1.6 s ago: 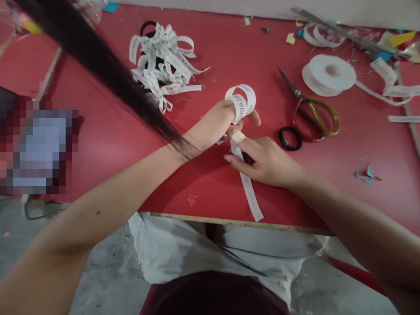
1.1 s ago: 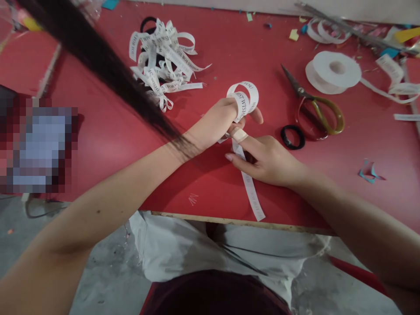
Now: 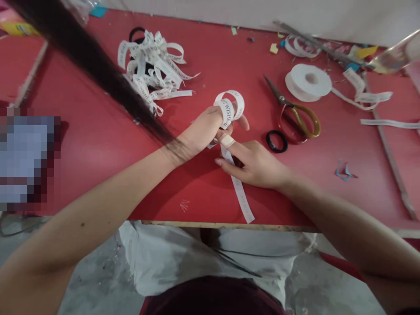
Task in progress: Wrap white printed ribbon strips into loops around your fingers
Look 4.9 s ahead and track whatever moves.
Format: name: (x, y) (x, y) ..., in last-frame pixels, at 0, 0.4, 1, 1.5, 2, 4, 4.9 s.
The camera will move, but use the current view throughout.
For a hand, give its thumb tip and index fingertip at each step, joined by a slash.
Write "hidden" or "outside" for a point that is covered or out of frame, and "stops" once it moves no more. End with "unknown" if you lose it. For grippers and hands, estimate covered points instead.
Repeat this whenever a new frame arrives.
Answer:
white printed ribbon strip: (227, 112) (220, 111) (213, 108) (227, 112) (236, 144) (219, 105) (215, 105)
left hand: (246, 98)/(248, 129) (248, 77)/(264, 125) (228, 54)/(265, 95) (266, 91)/(268, 107) (263, 163)/(271, 117) (245, 73)/(249, 116) (233, 52)/(259, 118)
right hand: (218, 160)/(212, 143) (222, 157)/(207, 136) (232, 164)/(206, 159) (234, 174)/(208, 172) (228, 182)/(220, 183) (248, 146)/(227, 146) (237, 142)/(226, 153)

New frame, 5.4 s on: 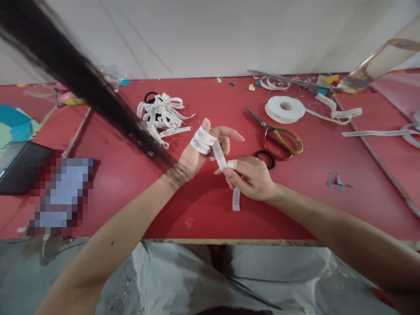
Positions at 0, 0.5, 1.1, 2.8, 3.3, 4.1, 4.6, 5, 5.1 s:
white printed ribbon strip: (204, 140) (202, 137) (202, 136) (222, 148) (218, 148) (210, 142) (213, 143) (226, 149) (227, 150)
left hand: (210, 112)/(237, 143) (199, 111)/(232, 143) (195, 109)/(232, 136) (228, 144)/(234, 151) (232, 127)/(247, 156) (213, 120)/(238, 149) (221, 125)/(239, 150) (232, 143)/(236, 158) (233, 146)/(236, 159)
right hand: (225, 171)/(218, 177) (223, 171)/(217, 177) (227, 166)/(225, 176) (224, 167)/(214, 150) (223, 171)/(213, 154) (224, 174)/(207, 172) (224, 176)/(208, 178) (221, 178)/(215, 184) (220, 178)/(216, 185)

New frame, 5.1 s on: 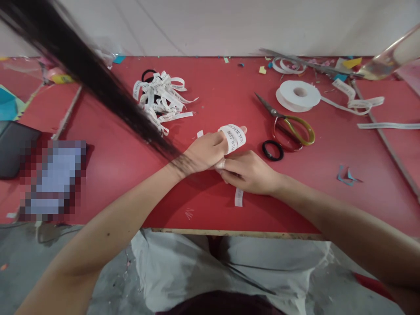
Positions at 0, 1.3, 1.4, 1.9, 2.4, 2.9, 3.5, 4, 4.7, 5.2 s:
white printed ribbon strip: (233, 137) (234, 139) (234, 139) (237, 141) (240, 142) (243, 144) (244, 144) (242, 146) (212, 127) (215, 137)
left hand: (240, 132)/(242, 148) (245, 135)/(245, 151) (243, 136)/(245, 150) (243, 135)/(244, 151) (238, 143)/(236, 156) (234, 150)/(231, 160) (231, 151)/(235, 155) unknown
right hand: (223, 168)/(218, 175) (223, 169)/(220, 176) (223, 169)/(220, 176) (222, 170)/(221, 177) (221, 171)/(222, 178) (221, 173)/(217, 177) (221, 173)/(220, 178) (223, 172)/(224, 180) (230, 173)/(210, 177) (230, 177)/(210, 178)

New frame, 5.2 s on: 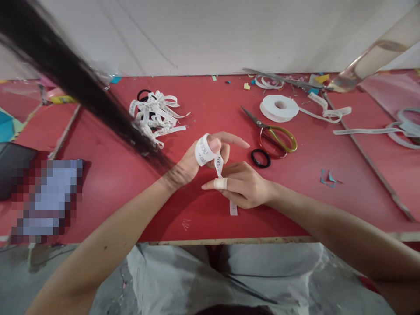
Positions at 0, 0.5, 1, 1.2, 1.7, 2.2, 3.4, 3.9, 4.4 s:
white printed ribbon strip: (205, 151) (194, 138) (192, 131) (187, 134) (191, 138) (205, 149) (209, 151) (207, 149) (201, 141)
left hand: (222, 135)/(242, 154) (197, 106)/(234, 131) (185, 97)/(231, 118) (179, 97)/(225, 107) (205, 120)/(232, 116) (233, 144)/(236, 115) (229, 124)/(250, 121) (225, 122)/(253, 126) (208, 111)/(240, 116)
right hand: (221, 186)/(203, 188) (220, 183)/(204, 184) (237, 151)/(225, 143) (233, 150)/(221, 137) (231, 160)/(217, 151) (218, 176)/(204, 164) (226, 180)/(206, 165) (228, 178)/(217, 174) (227, 174)/(217, 171)

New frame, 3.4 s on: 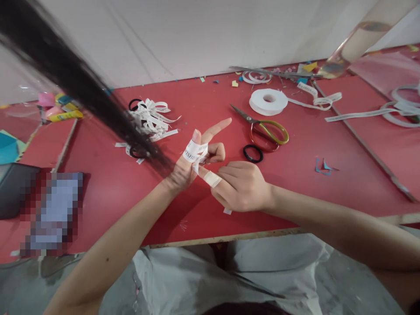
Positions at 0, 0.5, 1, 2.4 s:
white printed ribbon strip: (196, 152) (195, 151) (188, 144) (211, 158)
left hand: (208, 125)/(235, 119) (205, 124)/(237, 123) (190, 115)/(224, 116) (229, 148)/(240, 156)
right hand: (217, 179)/(194, 166) (218, 176)/(207, 174) (217, 172)/(207, 171) (216, 174)/(209, 179)

